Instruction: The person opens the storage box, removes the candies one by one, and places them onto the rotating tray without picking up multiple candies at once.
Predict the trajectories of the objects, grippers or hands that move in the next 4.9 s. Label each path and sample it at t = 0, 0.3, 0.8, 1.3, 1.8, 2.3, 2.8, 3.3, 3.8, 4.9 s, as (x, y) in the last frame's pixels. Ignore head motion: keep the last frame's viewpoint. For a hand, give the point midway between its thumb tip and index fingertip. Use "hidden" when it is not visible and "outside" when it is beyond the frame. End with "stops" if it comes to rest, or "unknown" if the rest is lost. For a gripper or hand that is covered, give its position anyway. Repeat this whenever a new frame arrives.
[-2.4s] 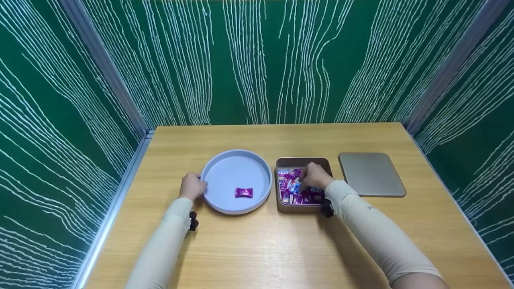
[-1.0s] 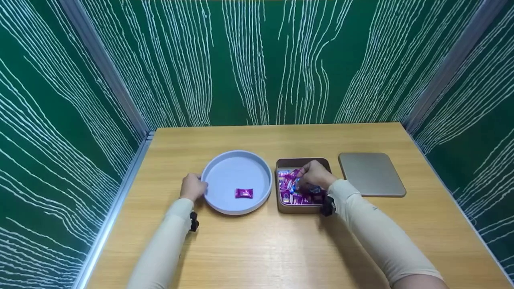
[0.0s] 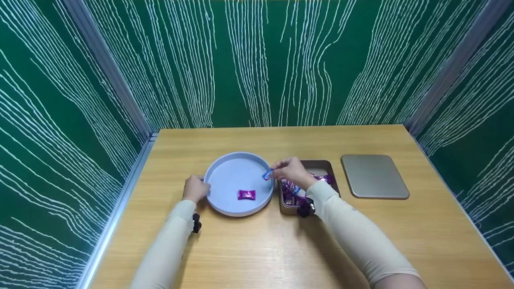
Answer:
small blue and white wrapped candy: (267, 174) (258, 178) (248, 183) (245, 188) stops
right hand: (281, 172) (272, 175) (261, 178) (260, 184) (263, 186) (263, 181) (280, 174) (300, 179) (308, 186) (309, 188)

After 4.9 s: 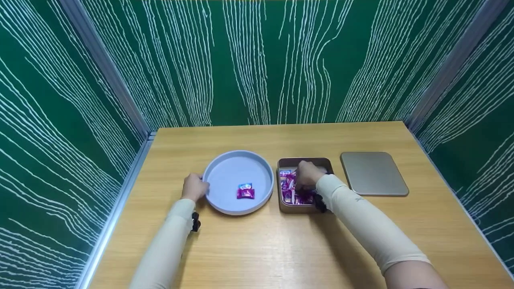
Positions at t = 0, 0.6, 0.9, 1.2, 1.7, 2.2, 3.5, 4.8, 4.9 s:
small blue and pink wrapped candy: (298, 186) (294, 174) (283, 172) (272, 170) (255, 175) (247, 178) (242, 182) stops
right hand: (308, 185) (305, 174) (297, 169) (285, 170) (267, 173) (260, 176) (262, 176) (300, 183) (301, 185)

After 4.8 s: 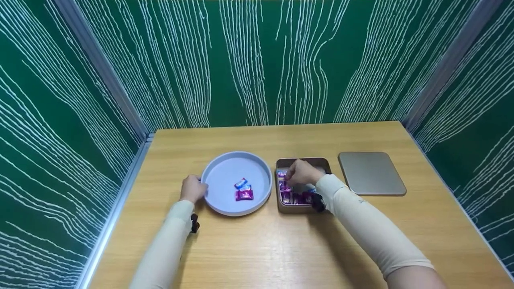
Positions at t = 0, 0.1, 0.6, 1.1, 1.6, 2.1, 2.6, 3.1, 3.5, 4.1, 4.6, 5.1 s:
purple wrapped candy: (285, 197) (285, 197) (285, 197) (284, 196) (285, 194) (285, 187) (284, 174) (273, 167) (260, 170) (246, 179) (239, 188) (237, 193)
right hand: (298, 183) (299, 186) (298, 194) (299, 197) (297, 196) (300, 187) (299, 174) (287, 166) (275, 168) (258, 178) (252, 185) (250, 189)

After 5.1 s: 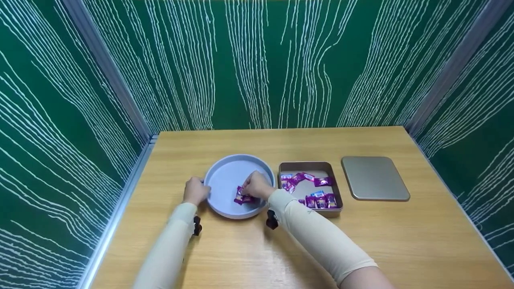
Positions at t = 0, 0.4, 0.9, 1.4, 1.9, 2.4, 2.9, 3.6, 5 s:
right hand: (253, 192) (255, 193) (259, 187) (272, 176) (290, 171) (304, 175) (308, 179) (308, 178) (313, 180)

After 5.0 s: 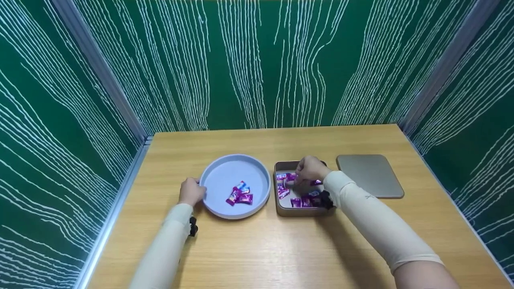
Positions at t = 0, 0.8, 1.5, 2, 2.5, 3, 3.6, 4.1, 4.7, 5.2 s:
purple wrapped candy: (292, 177) (263, 170) (248, 176) (244, 185) stops
right hand: (308, 179) (278, 173) (263, 178) (260, 184) (260, 186) (262, 175) (280, 170) (293, 178) (291, 181) (291, 181)

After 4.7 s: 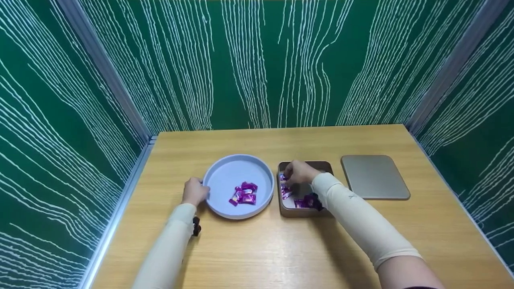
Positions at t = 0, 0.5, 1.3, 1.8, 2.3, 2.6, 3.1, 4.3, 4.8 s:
purple wrapped candy: (285, 186) (284, 184) (283, 182) (285, 179) (282, 170) (274, 168) (255, 181) (250, 191) (249, 191)
right hand: (295, 181) (295, 182) (295, 185) (298, 178) (298, 166) (288, 166) (267, 177) (260, 186) (262, 177)

